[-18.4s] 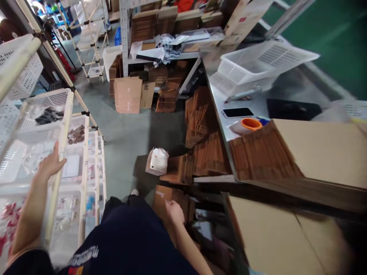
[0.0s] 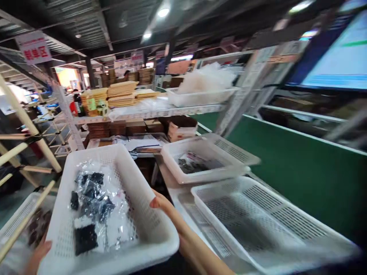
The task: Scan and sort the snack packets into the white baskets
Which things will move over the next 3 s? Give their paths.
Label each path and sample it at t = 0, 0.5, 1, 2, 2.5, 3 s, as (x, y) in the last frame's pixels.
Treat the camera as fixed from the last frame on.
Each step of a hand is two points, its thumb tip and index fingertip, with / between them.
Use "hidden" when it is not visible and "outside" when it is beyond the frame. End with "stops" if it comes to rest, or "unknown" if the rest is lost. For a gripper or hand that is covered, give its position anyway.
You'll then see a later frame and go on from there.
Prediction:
white basket with black and white packets: hidden (198, 153) (211, 143) stops

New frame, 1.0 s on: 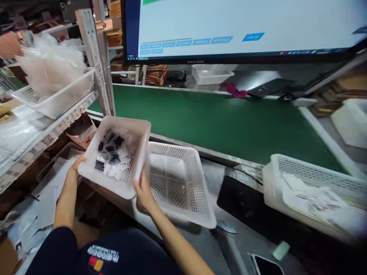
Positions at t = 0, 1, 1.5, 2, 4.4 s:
gray handheld barcode scanner: (227, 230) hidden hidden (229, 222) (236, 231)
bunch of clear packets with black contents: (116, 149) (116, 149) (116, 149) (116, 149) (171, 191)

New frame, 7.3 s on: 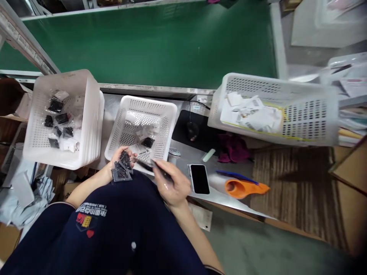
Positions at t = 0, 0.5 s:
small clear packet with black contents: (161, 171) (140, 154)
left hand: (129, 147)/(128, 153) (122, 137)/(136, 150)
right hand: (151, 167)/(150, 156) (132, 153)/(140, 139)

